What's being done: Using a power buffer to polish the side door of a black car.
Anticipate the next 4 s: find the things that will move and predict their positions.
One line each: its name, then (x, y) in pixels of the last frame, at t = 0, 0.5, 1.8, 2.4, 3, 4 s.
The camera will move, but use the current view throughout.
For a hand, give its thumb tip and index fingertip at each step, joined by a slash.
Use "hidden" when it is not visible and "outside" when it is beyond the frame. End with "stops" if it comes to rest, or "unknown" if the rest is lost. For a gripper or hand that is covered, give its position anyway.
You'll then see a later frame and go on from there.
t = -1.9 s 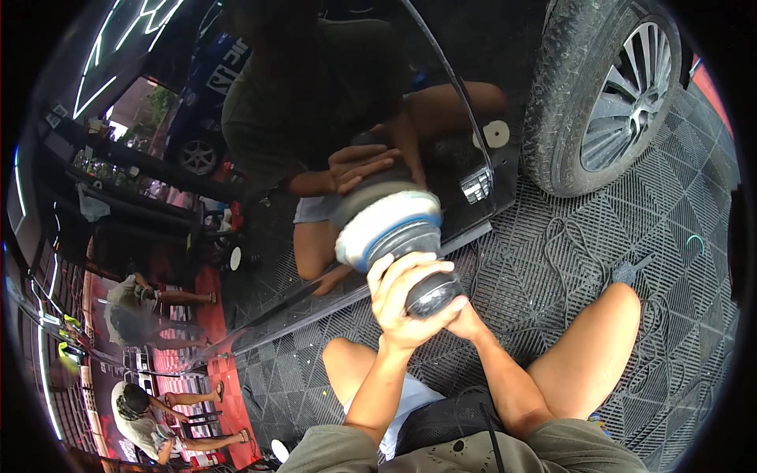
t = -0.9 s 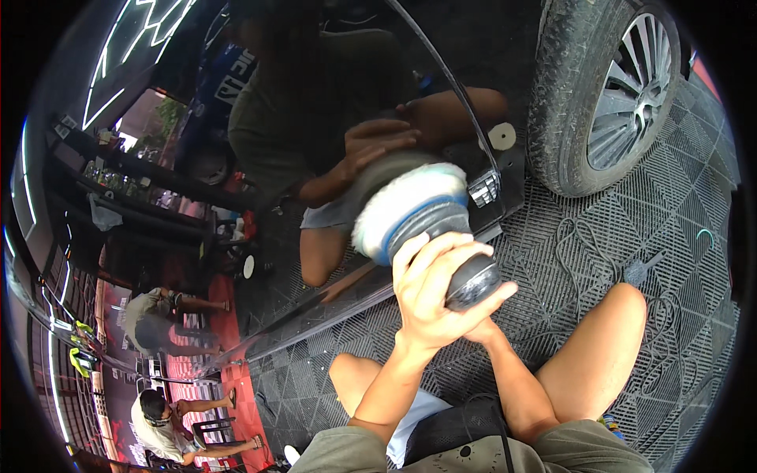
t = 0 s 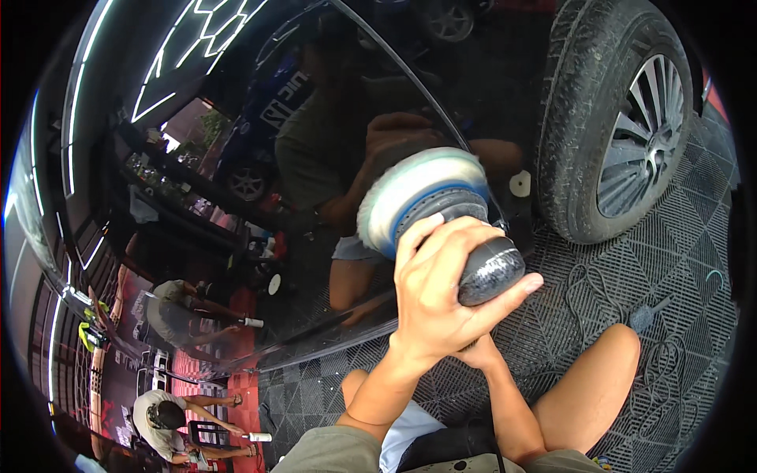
black power buffer with blue and white pad: (447, 227) (384, 202) (366, 202) (445, 224) (441, 206) (262, 243)
left hand: (523, 273)/(497, 237) (408, 79)/(374, 82) (359, 38)/(341, 24) (529, 251)/(498, 212) (488, 181)/(456, 136) (121, 281)/(129, 211)
right hand: (438, 343)/(446, 313) (430, 344)/(434, 315) (411, 361)/(412, 324) (418, 352)/(425, 337) (410, 342)/(419, 326) (403, 345)/(406, 315)

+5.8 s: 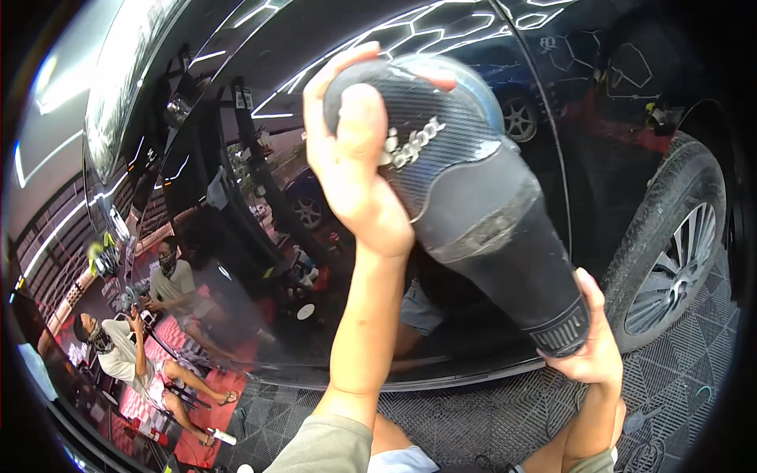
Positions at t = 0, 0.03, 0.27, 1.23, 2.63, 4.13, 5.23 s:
black power buffer with blue and white pad: (461, 189) (482, 185) (589, 156) (252, 287) (580, 231) (440, 309) (360, 346)
left hand: (340, 94)/(365, 44) (365, 78)/(384, 31) (569, 41)/outside (175, 284)/(184, 240) (578, 224)/(561, 153) (375, 332)/(371, 264) (281, 369)/(290, 326)
right hand: (545, 357)/(575, 267) (551, 357)/(584, 264) (591, 340)/(639, 258) (372, 381)/(348, 333) (573, 371)/(612, 314) (502, 398)/(522, 343) (456, 408)/(447, 362)

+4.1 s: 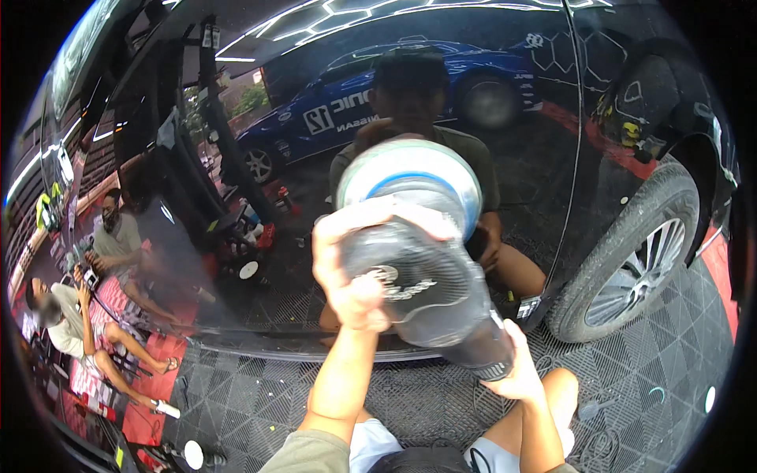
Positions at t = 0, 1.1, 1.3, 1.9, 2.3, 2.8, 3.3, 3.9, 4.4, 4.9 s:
black power buffer with blue and white pad: (428, 272) (322, 312) (276, 313) (339, 322) (488, 298) (528, 287) (313, 330) (342, 341) (483, 316) (507, 307)
left hand: (374, 295)/(370, 199) (228, 342)/(239, 284) (194, 331)/(202, 286) (258, 349)/(268, 303) (475, 342)/(484, 288) (529, 342)/(524, 283) (233, 360)/(263, 317) (277, 378)/(300, 329) (497, 364)/(488, 324) (515, 366)/(504, 323)
right hand: (476, 377)/(502, 320) (423, 386)/(418, 334) (378, 385)/(367, 335) (428, 391)/(428, 337) (504, 386)/(526, 333) (519, 385)/(533, 356) (390, 386)/(390, 349) (400, 394)/(403, 360) (467, 392)/(477, 370) (465, 392)/(476, 371)

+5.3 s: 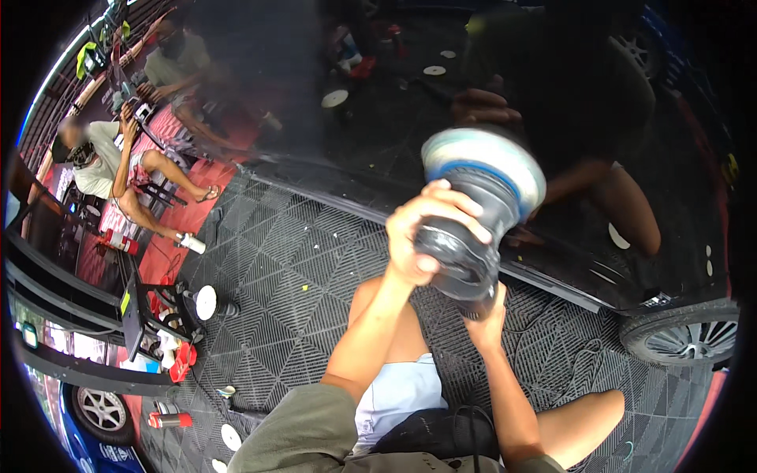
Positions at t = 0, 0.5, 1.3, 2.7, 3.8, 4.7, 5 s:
black power buffer with blue and white pad: (473, 227) (385, 220) (586, 298) (508, 276) (502, 260) (597, 278) (512, 249)
left hand: (436, 272)/(461, 215) (299, 227)/(348, 189) (611, 362)/(623, 321) (510, 313)/(514, 284) (498, 285)/(507, 251) (631, 347)/(639, 314) (513, 286)/(521, 251)
right hand: (467, 303)/(490, 275) (426, 287)/(446, 260) (531, 344)/(548, 320) (491, 339)/(510, 315) (484, 329)/(507, 305) (521, 340)/(542, 313) (488, 315)/(513, 291)

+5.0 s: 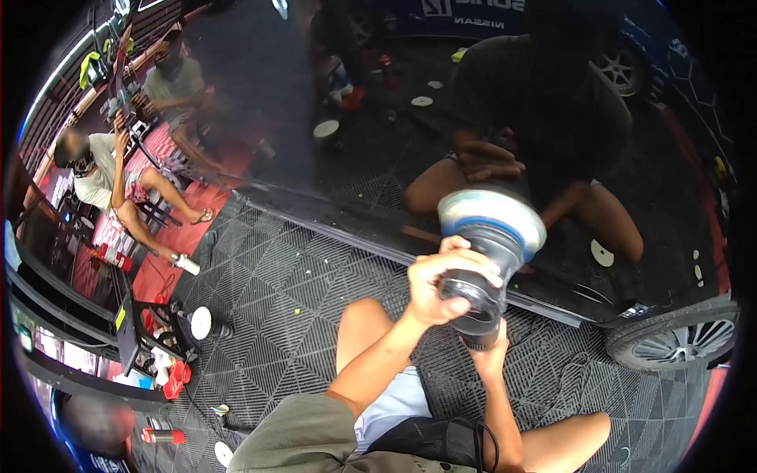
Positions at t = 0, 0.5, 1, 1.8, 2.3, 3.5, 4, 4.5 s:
black power buffer with blue and white pad: (483, 272) (349, 247) (506, 291) (622, 316) (506, 273) (534, 267) (639, 301) (675, 284)
left hand: (473, 304)/(483, 274) (262, 227)/(299, 210) (515, 328)/(521, 277) (656, 380)/(669, 345) (525, 326)/(532, 279) (571, 331)/(575, 268) (690, 367)/(700, 320) unknown
right hand: (467, 334)/(490, 310) (398, 313)/(422, 283) (503, 352)/(526, 319) (547, 358)/(566, 331) (474, 340)/(503, 316) (507, 352)/(528, 316) (572, 376)/(598, 344) (578, 373)/(599, 351)

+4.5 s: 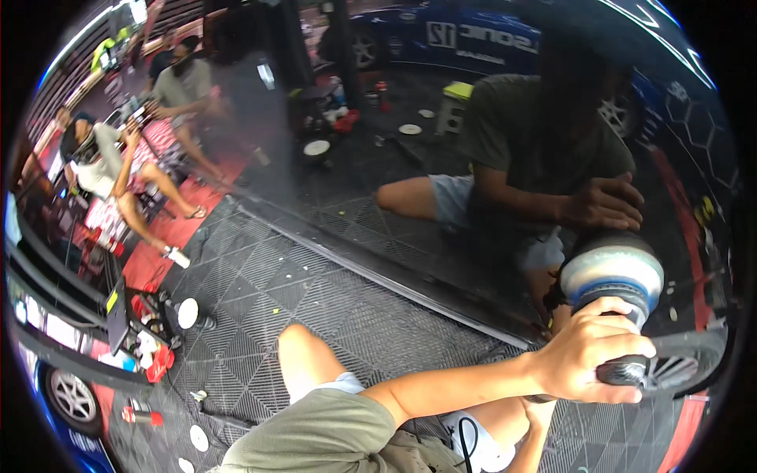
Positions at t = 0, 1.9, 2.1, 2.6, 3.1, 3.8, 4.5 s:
black power buffer with blue and white pad: (609, 322) (658, 337) (620, 289) (373, 194) (342, 187) (706, 300) (447, 116)
right hand: (519, 390)/(543, 373) (537, 383)/(559, 367) (498, 364)/(520, 352) (388, 311)/(428, 267) (381, 312)/(425, 265) (567, 382)/(590, 364) (428, 325)/(507, 251)

